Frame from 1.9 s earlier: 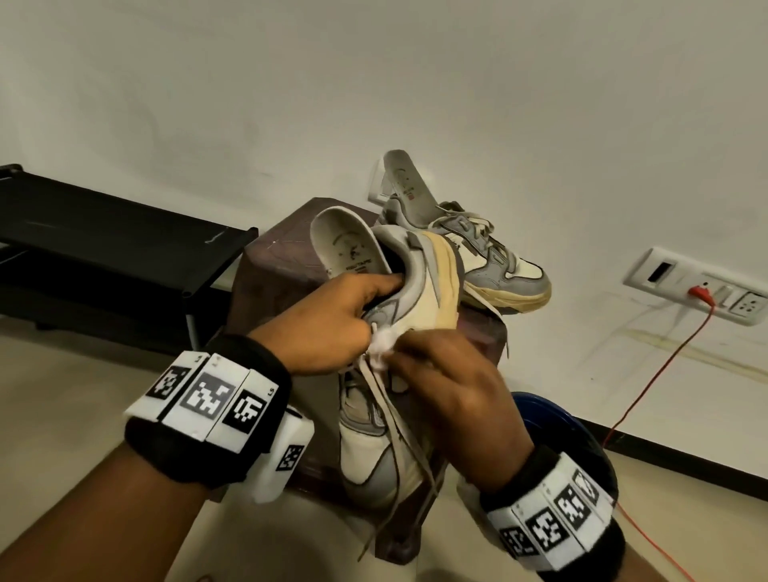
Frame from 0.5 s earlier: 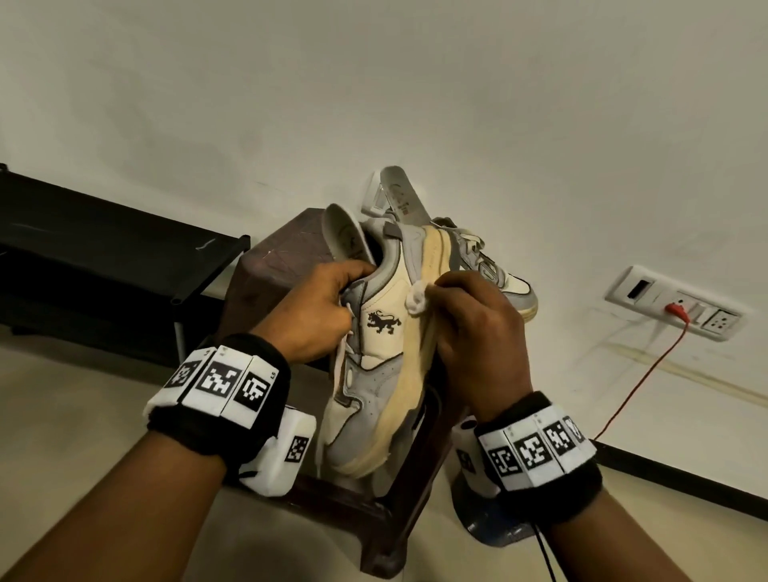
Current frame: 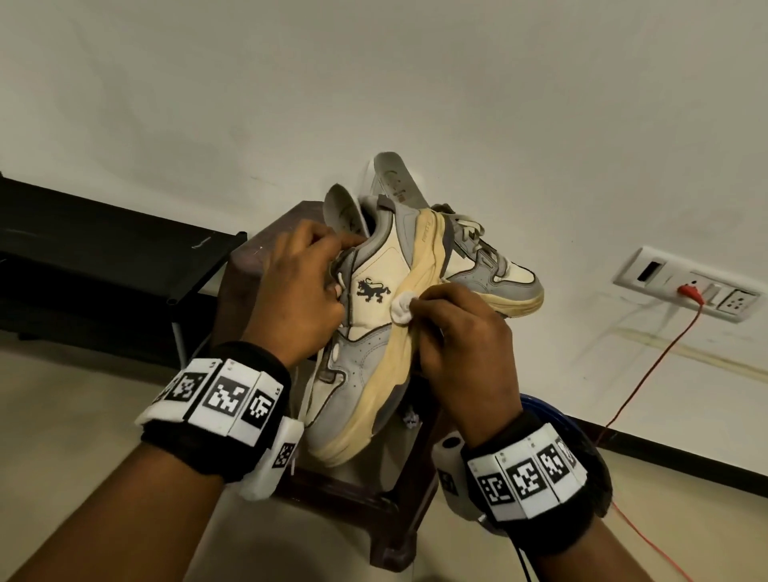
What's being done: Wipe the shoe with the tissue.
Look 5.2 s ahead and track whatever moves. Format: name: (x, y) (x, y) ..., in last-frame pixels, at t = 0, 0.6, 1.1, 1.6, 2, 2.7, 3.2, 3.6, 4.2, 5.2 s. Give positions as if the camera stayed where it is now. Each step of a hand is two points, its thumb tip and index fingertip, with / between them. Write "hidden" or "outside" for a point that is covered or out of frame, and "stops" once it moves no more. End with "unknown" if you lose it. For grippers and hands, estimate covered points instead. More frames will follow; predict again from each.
grey and cream sneaker: (372, 330) (382, 337) (393, 339) (402, 346) (402, 359) (397, 343) (398, 335) (392, 326) (381, 315) (421, 300)
grey insole: (343, 212) (344, 220) (342, 222) (357, 220) (376, 218) (357, 215) (343, 220) (316, 228) (290, 223) (335, 210)
crumpled white tissue: (402, 308) (414, 319) (425, 313) (428, 326) (411, 344) (406, 342) (432, 321) (438, 387) (445, 361) (475, 312)
left hand: (338, 289)/(364, 240) (380, 280)/(368, 253) (392, 279)/(387, 258) (413, 279)/(404, 264) (426, 283)/(419, 267) (409, 270)/(409, 251) (392, 265)/(394, 245) (373, 254)/(375, 238) (361, 238)/(361, 230) (406, 336)/(410, 298)
right hand: (415, 322)/(411, 306) (424, 349)/(414, 331) (440, 338)/(426, 315) (438, 332)/(430, 311) (417, 340)/(415, 323) (421, 366)/(412, 345) (444, 326)/(431, 311) (457, 410)/(445, 384) (461, 389)/(451, 366) (481, 321)/(474, 305)

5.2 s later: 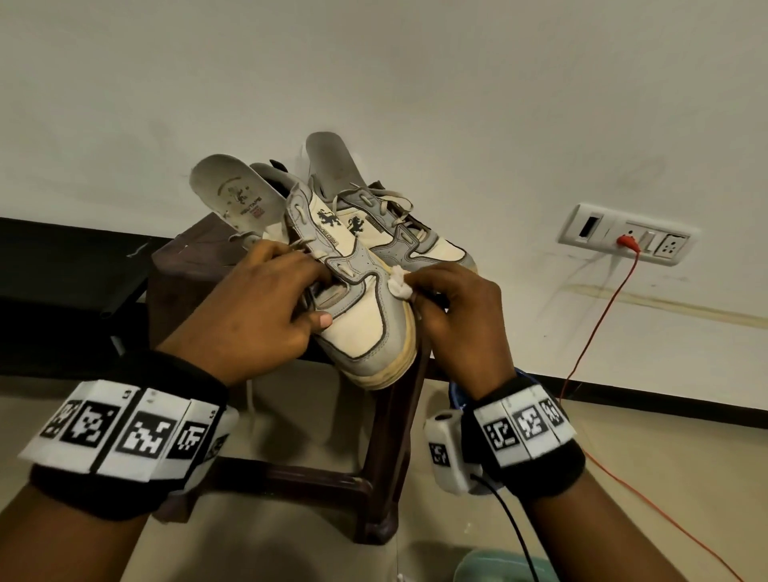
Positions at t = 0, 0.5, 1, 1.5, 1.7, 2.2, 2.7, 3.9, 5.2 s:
grey and cream sneaker: (344, 278) (348, 279) (346, 279) (354, 274) (359, 288) (359, 288) (351, 283) (358, 284) (348, 354)
grey insole: (238, 196) (239, 193) (252, 186) (272, 178) (280, 178) (283, 177) (281, 178) (267, 186) hidden
crumpled white tissue: (400, 283) (411, 341) (387, 332) (381, 318) (383, 379) (368, 373) hidden (432, 320) (421, 311)
left hand: (333, 316)/(334, 278) (347, 303)/(349, 267) (354, 306)/(348, 283) (368, 304)/(365, 286) (371, 303)/(370, 285) (354, 299)/(377, 292) (336, 295)/(376, 284) (337, 306)/(366, 270) (371, 357)/(355, 327)
right hand: (406, 291)/(398, 277) (425, 359)/(412, 340) (413, 349)/(390, 334) (397, 346)/(381, 327) (409, 408)/(390, 381) (403, 410)/(379, 385) (356, 387)/(354, 383) (440, 344)/(429, 321) (423, 334)/(422, 308)

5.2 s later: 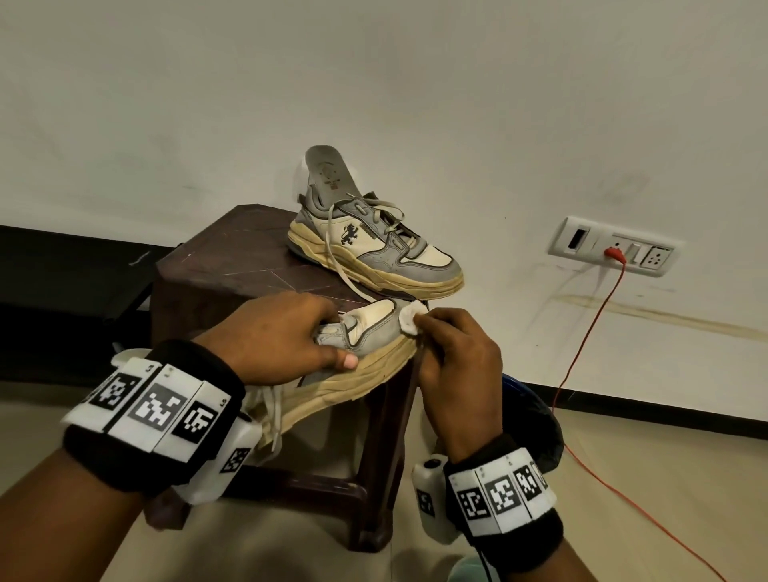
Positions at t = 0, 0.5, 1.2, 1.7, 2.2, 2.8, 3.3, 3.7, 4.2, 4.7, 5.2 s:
grey and cream sneaker: (342, 358) (329, 359) (297, 293) (295, 296) (302, 286) (251, 288) (255, 251) (261, 253) (251, 236) stops
grey insole: hidden hidden hidden (212, 339) (286, 402) (240, 285) (250, 218) (262, 206) (259, 197) stops
crumpled white tissue: (412, 317) (378, 327) (336, 255) (352, 239) hidden hidden hidden hidden (348, 298) (492, 350) (500, 426)
left hand: (364, 360)/(349, 332) (355, 347)/(326, 324) (274, 303)/(304, 248) (279, 292)/(279, 218) (265, 348)/(274, 326) (200, 228)/(203, 212) (217, 186)/(219, 169) (220, 196)/(224, 180) (314, 301)/(322, 280) (486, 373)/(482, 365) (493, 409)/(488, 406)
right hand: (414, 338)/(413, 314) (380, 347)/(375, 323) (332, 288)/(322, 256) (341, 263)/(333, 264) (333, 295)/(326, 298) (288, 259)/(274, 248) (275, 207)/(271, 213) (294, 218)/(290, 220) (351, 305)/(363, 284) (511, 376)/(511, 352) (514, 416)/(517, 411)

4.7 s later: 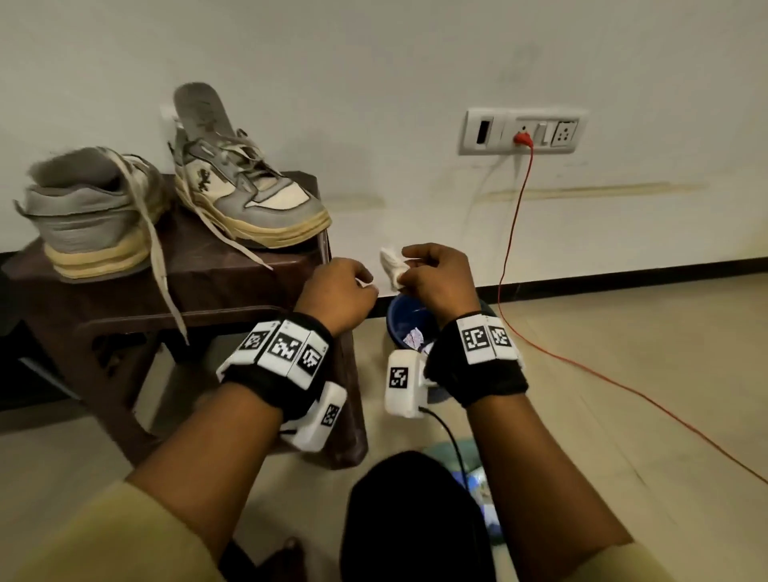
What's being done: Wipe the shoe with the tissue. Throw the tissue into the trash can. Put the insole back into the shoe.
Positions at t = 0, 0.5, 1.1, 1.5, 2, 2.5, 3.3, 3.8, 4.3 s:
grey and cream sneaker: (244, 192) (244, 192) (244, 192) (244, 192) (240, 169) (256, 154) (221, 148) (236, 174) (251, 176)
grey insole: (203, 112) (203, 112) (203, 112) (203, 112) (209, 122) (318, 114) (234, 173) (212, 203) (212, 181)
crumpled white tissue: (394, 266) (442, 336) (428, 333) stops
cream shoelace: (242, 156) (242, 156) (242, 156) (242, 156) (242, 153) (259, 147) (215, 140) (226, 163) (236, 155)
left hand: (382, 290)/(381, 284) (426, 320)/(425, 319) (444, 296)/(430, 277) (290, 157)/(290, 153) (219, 141)/(217, 147) (250, 138)/(245, 136) (209, 146)/(224, 175) (205, 169)/(210, 177) (218, 154)/(212, 161)
right hand: (408, 286)/(406, 264) (450, 322)/(453, 316) (432, 282)/(430, 280) (313, 154)/(308, 160) (249, 137)/(235, 147) (284, 143)/(289, 153) (220, 125)/(223, 142) (252, 161)/(255, 172) (264, 154)/(268, 165)

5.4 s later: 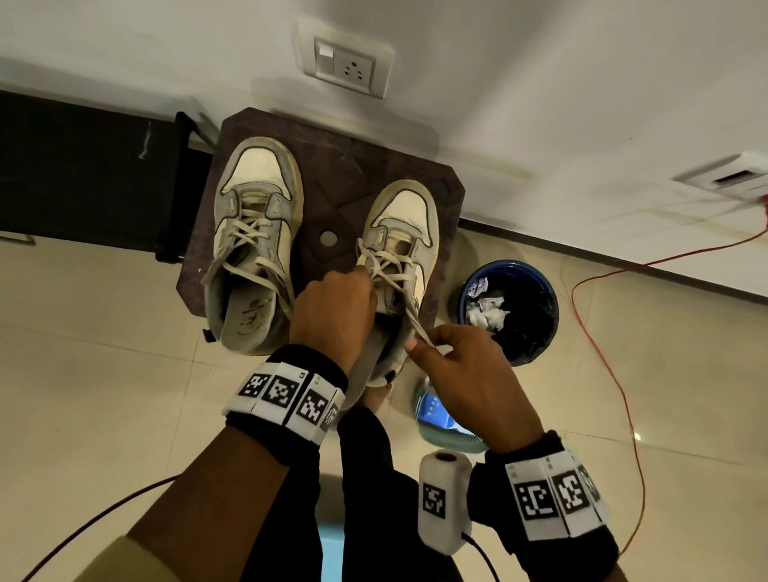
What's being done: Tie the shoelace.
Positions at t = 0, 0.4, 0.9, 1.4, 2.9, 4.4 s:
grey insole: (364, 366) (363, 372) (366, 377) (355, 371) (352, 367) (341, 337)
cream shoelace: (389, 270) (387, 267) (393, 270) (387, 269) (391, 266) (386, 246)
left hand: (371, 285)/(361, 286) (380, 283)/(373, 276) (375, 276)/(377, 270) (351, 295)/(365, 292) (380, 286)/(384, 282) (362, 207)/(379, 211)
right hand: (407, 335)/(414, 359) (475, 233)/(469, 212) (393, 301)/(398, 309) (394, 298)/(402, 319) (403, 327)/(398, 331) (422, 243)/(413, 237)

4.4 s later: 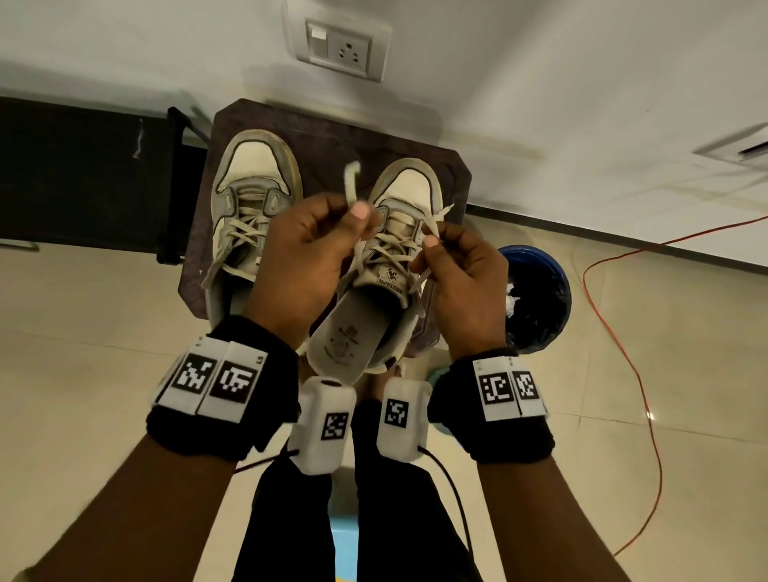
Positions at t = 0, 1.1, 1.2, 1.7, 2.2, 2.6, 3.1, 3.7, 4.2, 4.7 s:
cream shoelace: (391, 240) (400, 230) (401, 231) (393, 251) (386, 266) (393, 257) (387, 267) (397, 249) stops
left hand: (364, 201)/(383, 204) (398, 247)/(394, 235) (391, 237)/(405, 221) (315, 210)/(328, 199) (309, 211)/(303, 181) (352, 267)/(381, 234) (339, 253)/(336, 259) (392, 223)/(397, 233) (404, 262)/(405, 237) (396, 230)/(405, 244)
right hand: (430, 235)/(420, 229) (419, 217)/(412, 220) (419, 216)/(412, 223) (460, 248)/(449, 260) (507, 300)/(478, 319) (419, 286)/(409, 264) (430, 283)/(426, 287) (419, 246)/(406, 246) (407, 269)/(406, 242) (410, 244)/(404, 245)

